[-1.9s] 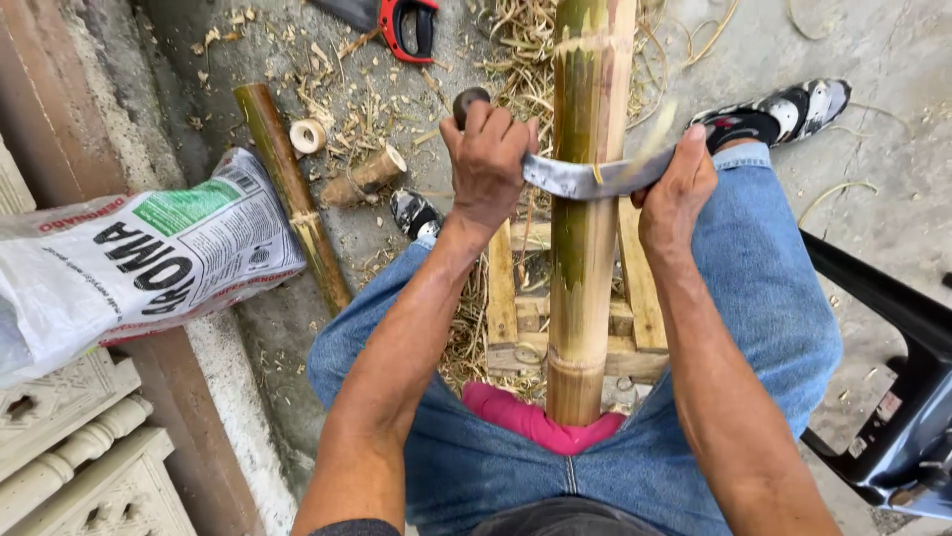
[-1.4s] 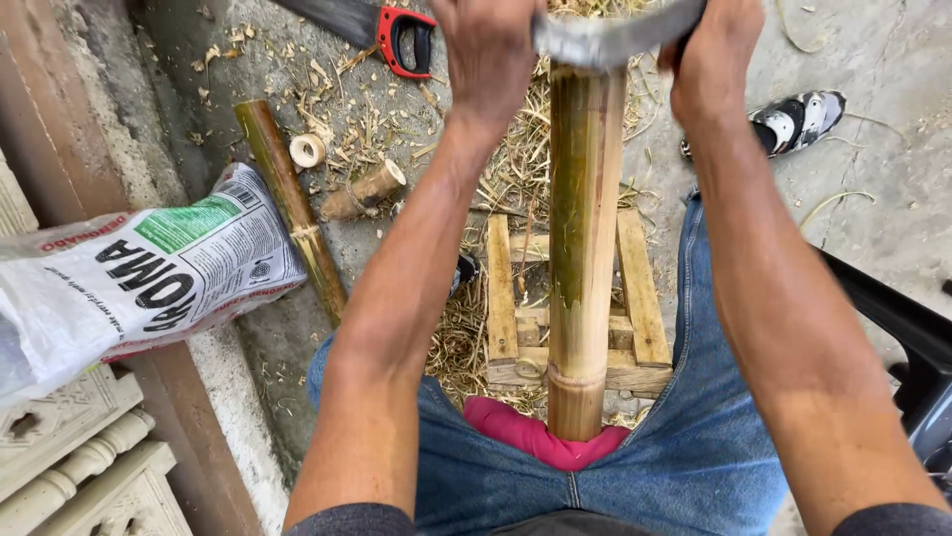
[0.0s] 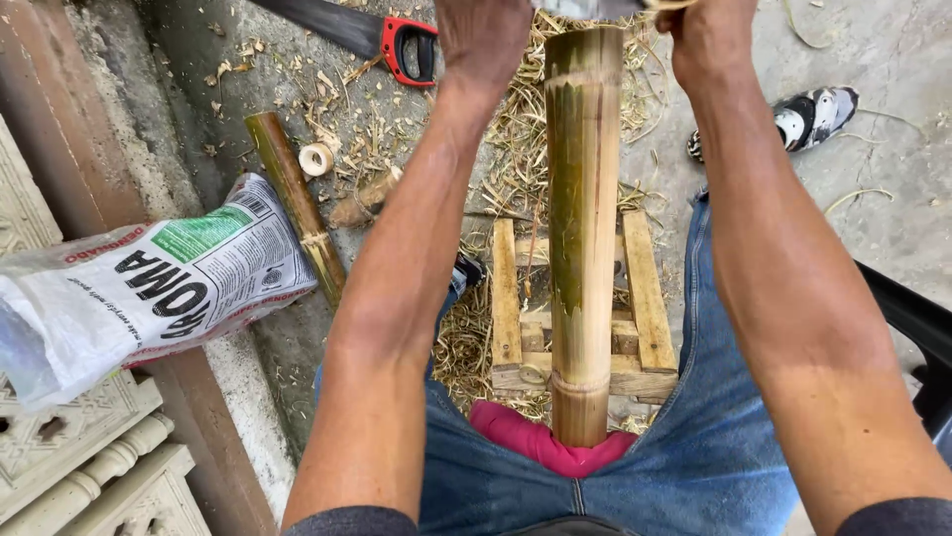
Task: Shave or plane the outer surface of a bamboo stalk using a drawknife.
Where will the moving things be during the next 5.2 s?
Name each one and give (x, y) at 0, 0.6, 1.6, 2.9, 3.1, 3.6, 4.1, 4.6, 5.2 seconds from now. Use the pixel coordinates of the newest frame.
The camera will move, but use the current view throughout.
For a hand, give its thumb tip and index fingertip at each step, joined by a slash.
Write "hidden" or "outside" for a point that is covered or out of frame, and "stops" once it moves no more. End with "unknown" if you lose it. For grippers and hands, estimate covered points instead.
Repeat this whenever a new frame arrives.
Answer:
curved drawknife with dark handle: (588, 6) (596, 349) (598, 70) (619, 35) (609, 185) (614, 267) (626, 39) (609, 201) (601, 219)
right hand: outside/(686, 7) (702, 315)/(664, 316) (723, 22)/(699, 53) outside/(706, 14) (727, 122)/(696, 150) (718, 223)/(690, 252) outside/(717, 23) (732, 143)/(702, 172) (727, 130)/(696, 164)

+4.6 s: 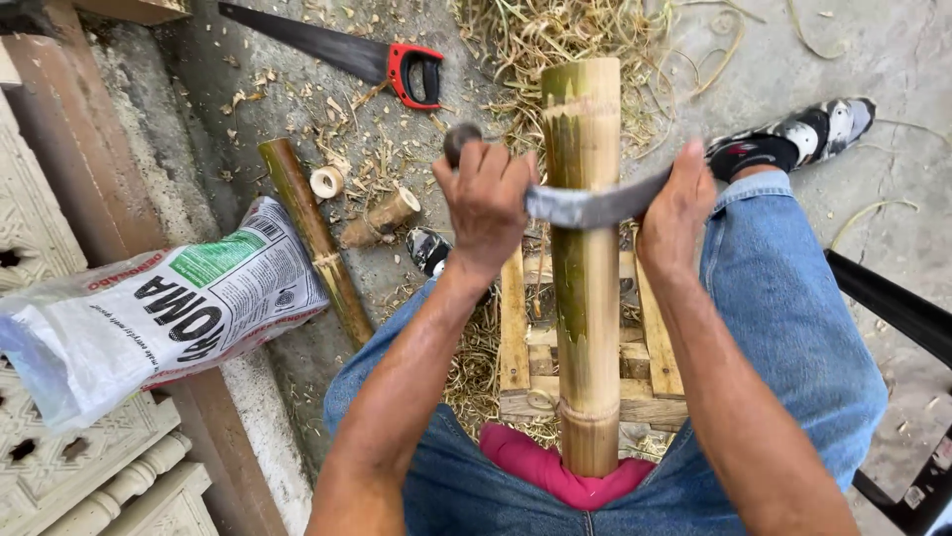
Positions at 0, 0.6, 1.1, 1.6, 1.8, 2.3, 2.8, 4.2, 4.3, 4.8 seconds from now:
curved drawknife with dark handle: (576, 208) (569, 227) (564, 162) (572, 97) (564, 224) (572, 174) (568, 71) (567, 139) (581, 166) (579, 168)
left hand: (535, 155)/(520, 177) (526, 173)/(513, 192) (516, 136)/(509, 153) (509, 67)/(509, 86) (511, 180)/(503, 202) (510, 148)/(509, 160) (499, 56)/(506, 78) (503, 115)/(503, 136) (513, 134)/(513, 156) (518, 149)/(517, 169)
right hand: (698, 144)/(671, 174) (690, 133)/(663, 167) (689, 66)/(665, 115) outside/(673, 28) (678, 109)/(664, 155) (683, 59)/(670, 115) outside outside/(683, 61) (689, 31)/(678, 89) (687, 31)/(677, 82)

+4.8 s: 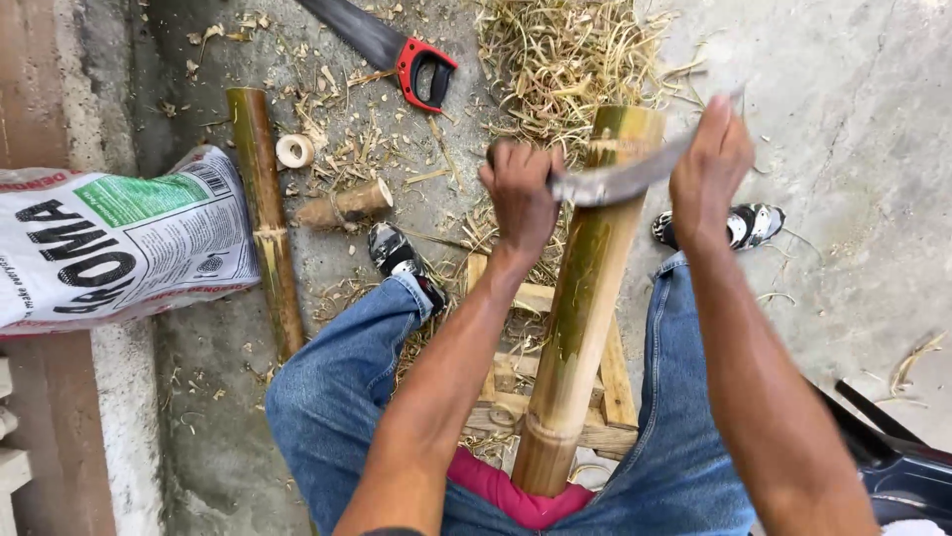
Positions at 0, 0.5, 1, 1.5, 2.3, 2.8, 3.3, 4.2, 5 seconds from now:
curved drawknife with dark handle: (607, 185) (620, 97) (626, 137) (615, 160) (433, 254) (427, 336) (435, 332) (437, 357) (413, 354)
thick, partly shaved bamboo stalk: (585, 305) (585, 305) (585, 305) (585, 305) (591, 291) (609, 304) (612, 306) (587, 320) (596, 306)
left hand: (563, 151)/(554, 169) (565, 75)/(562, 94) (572, 98)/(570, 113) (578, 98)/(566, 118) (432, 313)/(432, 325) (381, 357)/(369, 359) (391, 346)/(375, 351) (393, 374)/(381, 377) (374, 371)/(367, 372)
right hand: (726, 100)/(701, 139) (748, 13)/(727, 65) (757, 79)/(728, 121) (744, 119)/(708, 132) (538, 345)/(611, 318) (560, 348)/(632, 328) (564, 348)/(635, 334) (551, 373)/(594, 341) (553, 356)/(606, 338)

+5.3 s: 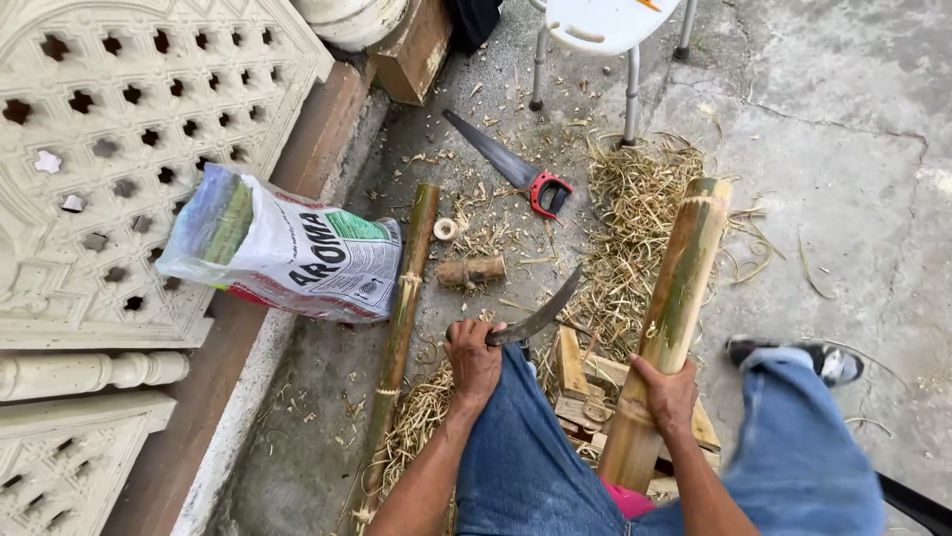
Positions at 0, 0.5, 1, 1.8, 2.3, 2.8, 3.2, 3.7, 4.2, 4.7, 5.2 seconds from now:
curved drawknife with dark handle: (535, 322) (535, 314) (664, 394) (670, 348) (678, 280) (690, 224) (655, 391) (682, 305) (701, 209) (660, 377) (682, 294)
left hand: (502, 331)/(495, 332) (506, 326)/(498, 332) (640, 365)/(620, 364) (656, 302)/(639, 310) (668, 238)/(648, 247) (670, 188)/(659, 198) (647, 344)/(632, 349) (677, 252)/(663, 259) (667, 186)/(657, 195) (660, 329)/(648, 332) (681, 249)/(666, 254)
right hand: (633, 356)/(676, 360) (649, 358)/(680, 367) (752, 406)/(712, 414) (749, 344)/(721, 362) (762, 281)/(737, 299) (766, 212)/(752, 223) (728, 397)/(698, 411) (755, 311)/(731, 331) (770, 235)/(751, 245) (726, 391)/(700, 408) (755, 307)/(729, 323)

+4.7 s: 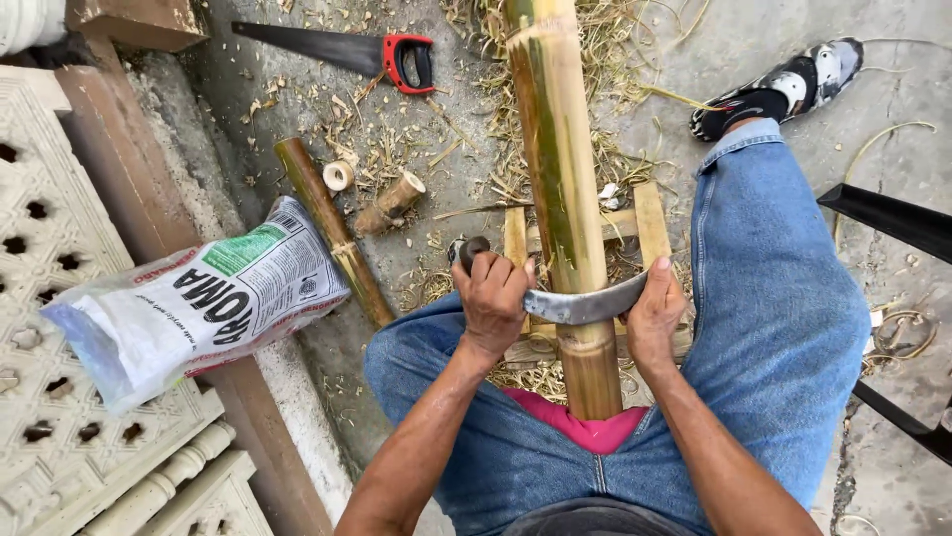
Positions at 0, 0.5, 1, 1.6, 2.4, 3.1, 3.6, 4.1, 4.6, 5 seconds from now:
curved drawknife with dark handle: (567, 307) (559, 176) outside (576, 295) outside (581, 290) (573, 152) (575, 237) (576, 315) (559, 209)
left hand: (535, 265)/(520, 279) (520, 123)/(504, 144) unknown
right hand: (665, 260)/(643, 291) (674, 121)/(649, 158) outside (673, 248)/(649, 275) outside (670, 249)/(645, 280) (674, 99)/(650, 142) unknown

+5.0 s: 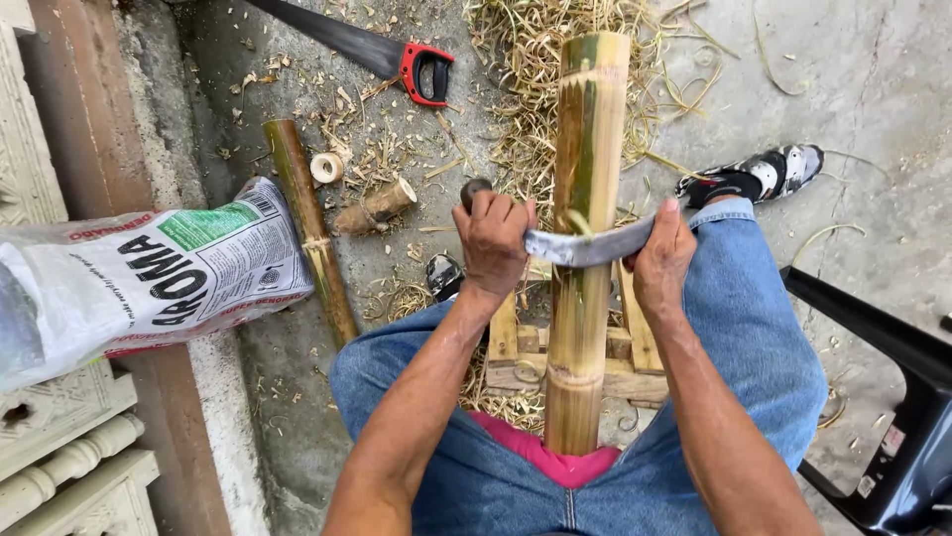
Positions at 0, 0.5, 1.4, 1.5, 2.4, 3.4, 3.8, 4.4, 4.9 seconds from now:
curved drawknife with dark handle: (576, 250) (582, 44) (574, 291) (571, 266) (580, 287) (605, 41) (588, 248) (583, 194) (589, 38)
left hand: (537, 206)/(521, 222) (524, 4)/(523, 18) (527, 244)/(515, 259) (526, 220)/(513, 237) (537, 251)/(526, 267) (537, 20)/(538, 36) (541, 220)/(532, 233) (536, 162)/(527, 178) (533, 20)/(531, 39)
right hand: (673, 201)/(648, 235) outside/(663, 24) (666, 240)/(645, 274) (668, 221)/(645, 255) (669, 226)/(651, 261) outside/(692, 8) (680, 186)/(663, 224) (682, 119)/(665, 162) outside

